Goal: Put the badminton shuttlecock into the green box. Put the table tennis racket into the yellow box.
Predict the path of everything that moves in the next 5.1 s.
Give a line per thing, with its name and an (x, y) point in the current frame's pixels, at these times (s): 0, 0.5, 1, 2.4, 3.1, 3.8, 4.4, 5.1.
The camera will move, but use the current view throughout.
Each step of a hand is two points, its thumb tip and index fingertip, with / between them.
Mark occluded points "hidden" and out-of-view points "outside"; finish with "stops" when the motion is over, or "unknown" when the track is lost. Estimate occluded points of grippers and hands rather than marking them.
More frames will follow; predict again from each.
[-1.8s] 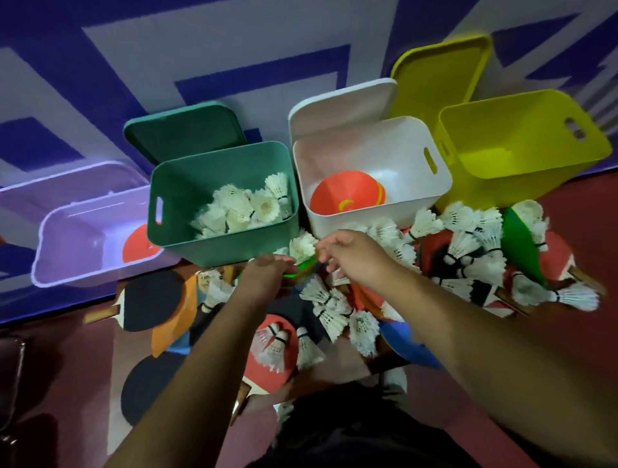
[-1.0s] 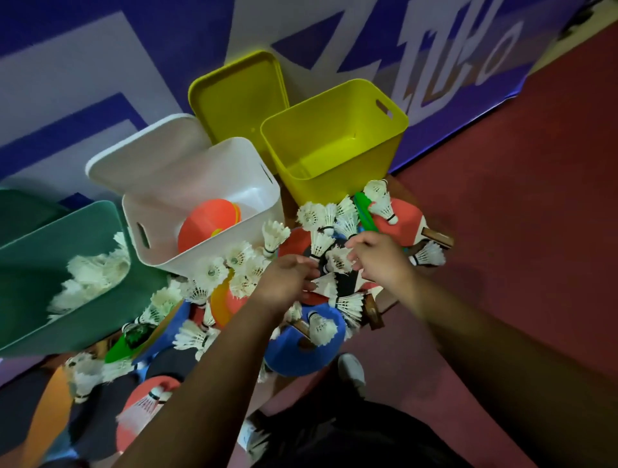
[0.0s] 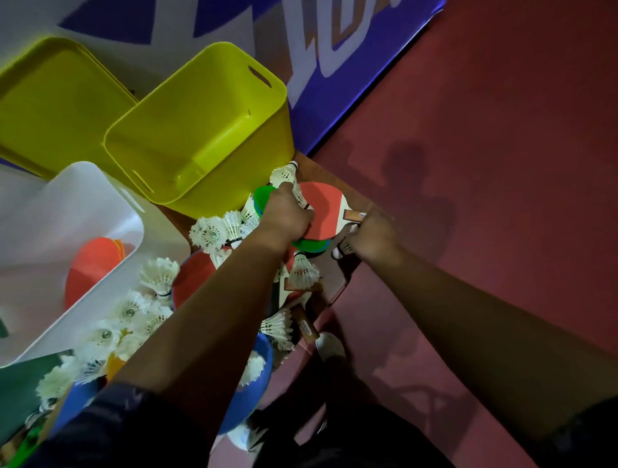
white feather shuttlecock: (300, 198) (301, 206) (106, 301) hidden hidden hidden hidden hidden
white feather shuttlecock: (346, 246) (334, 216) (115, 273) hidden hidden hidden hidden hidden
left hand: (313, 213)/(293, 190) (294, 215)/(295, 217) (69, 313)/(73, 315) outside outside outside outside outside
right hand: (342, 242)/(359, 231) (341, 214)/(342, 207) (110, 263)/(115, 250) outside outside outside outside outside

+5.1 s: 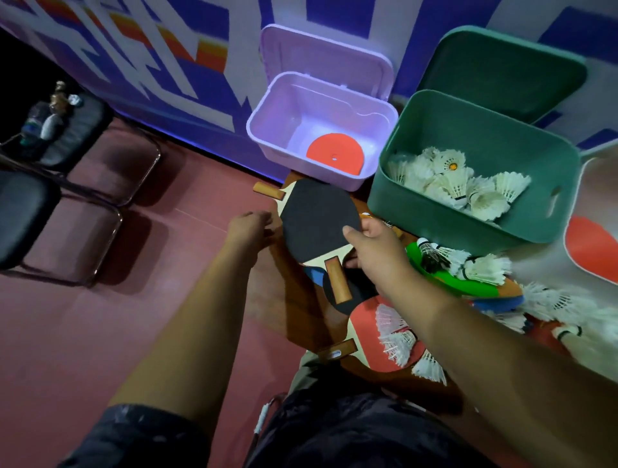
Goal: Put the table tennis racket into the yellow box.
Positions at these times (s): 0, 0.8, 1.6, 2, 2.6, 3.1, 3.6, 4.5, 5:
black table tennis racket: (322, 227) (343, 229) (402, 220) (563, 222) outside outside outside outside outside
red and black table tennis racket: (289, 196) (308, 202) (410, 178) outside outside outside outside outside outside
left hand: (270, 216)/(274, 216) (273, 177)/(278, 187) (366, 205)/(371, 188) (529, 258)/(527, 203) outside outside outside outside outside
right hand: (344, 228)/(342, 231) (364, 227)/(364, 229) (429, 212)/(426, 220) (582, 226)/(565, 226) outside outside outside outside outside

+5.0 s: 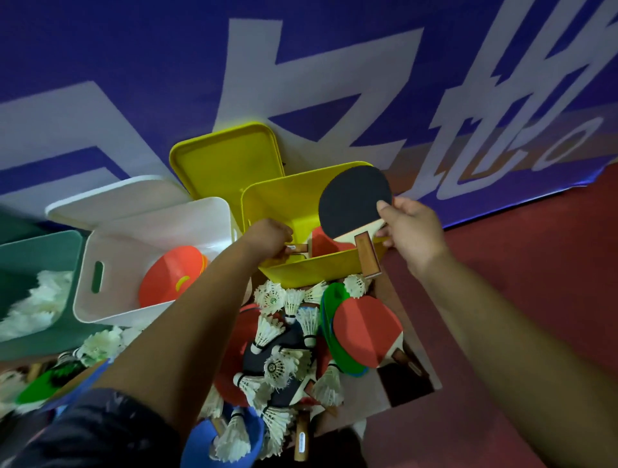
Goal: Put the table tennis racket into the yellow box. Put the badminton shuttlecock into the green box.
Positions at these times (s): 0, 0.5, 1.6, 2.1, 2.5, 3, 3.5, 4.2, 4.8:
black table tennis racket: (354, 206) (310, 221) (312, 227) stops
white feather shuttlecock: (267, 331) (267, 331) (267, 331) (252, 339) (223, 348) (110, 345) outside outside hidden
white feather shuttlecock: (308, 323) (308, 323) hidden hidden (242, 315) (162, 352) (7, 342) (43, 313) hidden
left hand: (287, 233)/(290, 239) (272, 270)/(284, 265) (258, 343)/(271, 315) (236, 358)/(240, 344) (203, 367)/(210, 365) (91, 365)/(89, 370) outside outside outside
right hand: (381, 204)/(377, 207) (326, 199)/(325, 198) (288, 300)/(274, 302) (283, 323)/(269, 310) (250, 329)/(254, 334) (160, 336)/(158, 350) (0, 330)/outside (21, 313)/(28, 310) outside

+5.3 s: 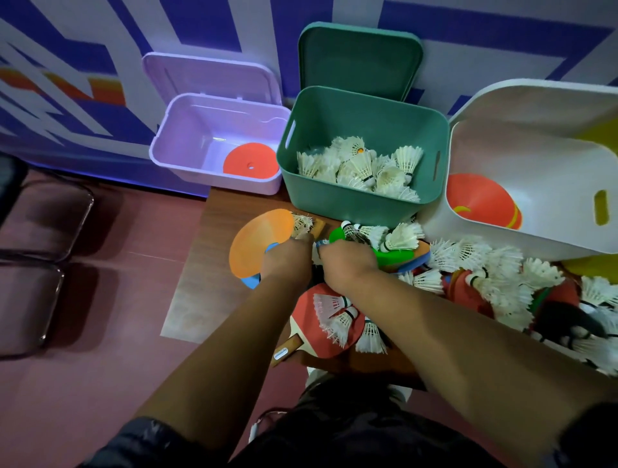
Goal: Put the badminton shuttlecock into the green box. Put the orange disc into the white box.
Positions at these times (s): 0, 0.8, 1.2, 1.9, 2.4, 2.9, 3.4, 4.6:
white plastic shuttlecock: (299, 250) (292, 265) (310, 203) (318, 138) (316, 143) stops
white feather shuttlecock: (320, 251) (311, 263) (335, 232) (379, 181) (354, 161) hidden hidden hidden
orange disc: (259, 241) (259, 241) (259, 241) (259, 241) (261, 237) (264, 233) (267, 237) (501, 167)
left hand: (304, 260)/(304, 244) (282, 271)/(286, 272) (301, 204)/(300, 210) (313, 130)/(317, 119) (301, 189)/(312, 187) (284, 251)/(276, 234) (259, 265)/(266, 258) (415, 264)/(417, 251)
right hand: (339, 264)/(328, 257) (328, 270)/(321, 265) (340, 236)/(340, 235) (398, 173)/(392, 173) (377, 166)/(371, 155) (381, 228)/(371, 226) (340, 263)/(330, 267) (593, 206)/(568, 209)

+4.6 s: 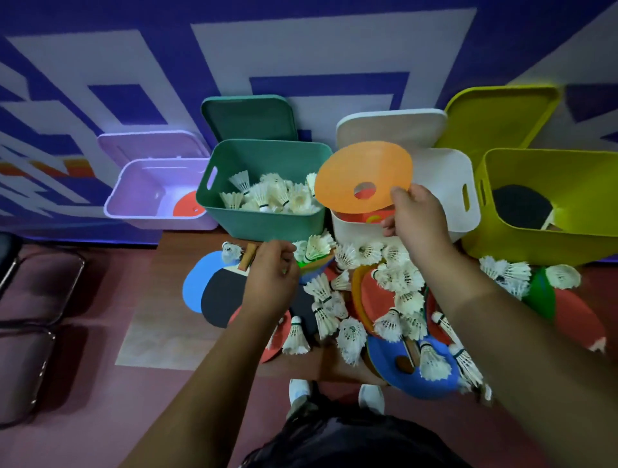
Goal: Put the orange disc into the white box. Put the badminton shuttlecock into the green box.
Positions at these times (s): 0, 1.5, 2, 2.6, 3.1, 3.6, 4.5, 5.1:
orange disc: (364, 178) (374, 207) stops
white feather shuttlecock: (268, 331) (268, 331) (264, 334) (251, 296) (229, 199) hidden hidden hidden
white feather shuttlecock: (295, 338) (295, 338) (292, 340) (295, 285) (291, 185) hidden hidden hidden
frayed white shuttlecock: (231, 253) (231, 253) (231, 253) (231, 253) (231, 253) (231, 253) (219, 244) (216, 232)
left hand: (290, 260)/(292, 250) (261, 329)/(251, 322) (251, 338)/(246, 326) (237, 298)/(231, 292) (213, 202)/(207, 198) (199, 223)/(206, 226) (217, 262)/(214, 252) (209, 239)/(206, 243)
right hand: (399, 194)/(391, 200) (309, 327)/(299, 324) (303, 343)/(295, 328) (307, 279)/(304, 276) (310, 182)/(301, 184) (292, 205)/(286, 208) (278, 259)/(282, 263) (270, 240)/(267, 238)

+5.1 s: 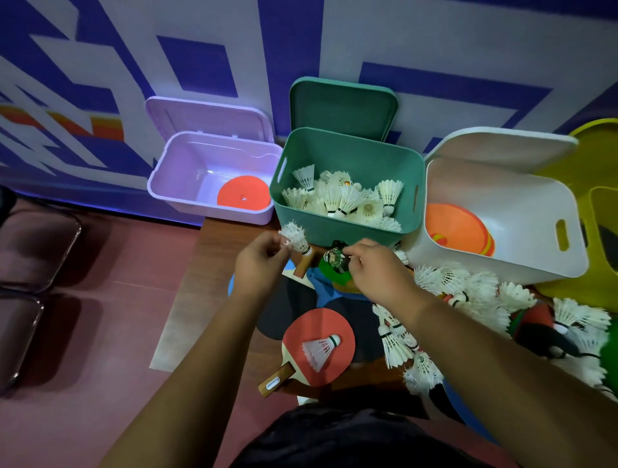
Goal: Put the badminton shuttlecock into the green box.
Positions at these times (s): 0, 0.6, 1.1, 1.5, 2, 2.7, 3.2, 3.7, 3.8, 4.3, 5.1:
frayed white shuttlecock: (295, 237) (325, 166) hidden hidden hidden hidden hidden hidden hidden hidden hidden
black feather shuttlecock: (337, 258) (391, 171) (367, 177) stops
white plastic shuttlecock: (321, 350) (321, 350) (321, 350) (321, 350) (321, 350) (346, 348) (361, 355) (354, 302) (349, 277) (320, 177) hidden
white feather shuttlecock: (390, 312) (390, 312) (390, 312) (390, 312) (390, 312) (390, 312) (390, 312) (396, 313) (396, 313) (406, 188) hidden
left hand: (288, 246)/(286, 251) (319, 171)/(319, 174) (322, 196)/(321, 190) (314, 231)/(316, 227) (331, 332)/(315, 322) (360, 341)/(336, 361) (365, 358)/(351, 364) (359, 305)/(347, 309) (353, 285)/(343, 278) (330, 181)/(316, 169) (264, 217)/(268, 215)
right hand: (356, 256)/(346, 250) (427, 177)/(413, 164) (402, 193)/(386, 192) (389, 219)/(375, 219) (392, 298)/(388, 291) (408, 323)/(396, 301) (411, 321)/(397, 299) (403, 311)/(408, 309) (401, 313)/(411, 309) (418, 199)/(423, 198) (344, 243)/(341, 251)

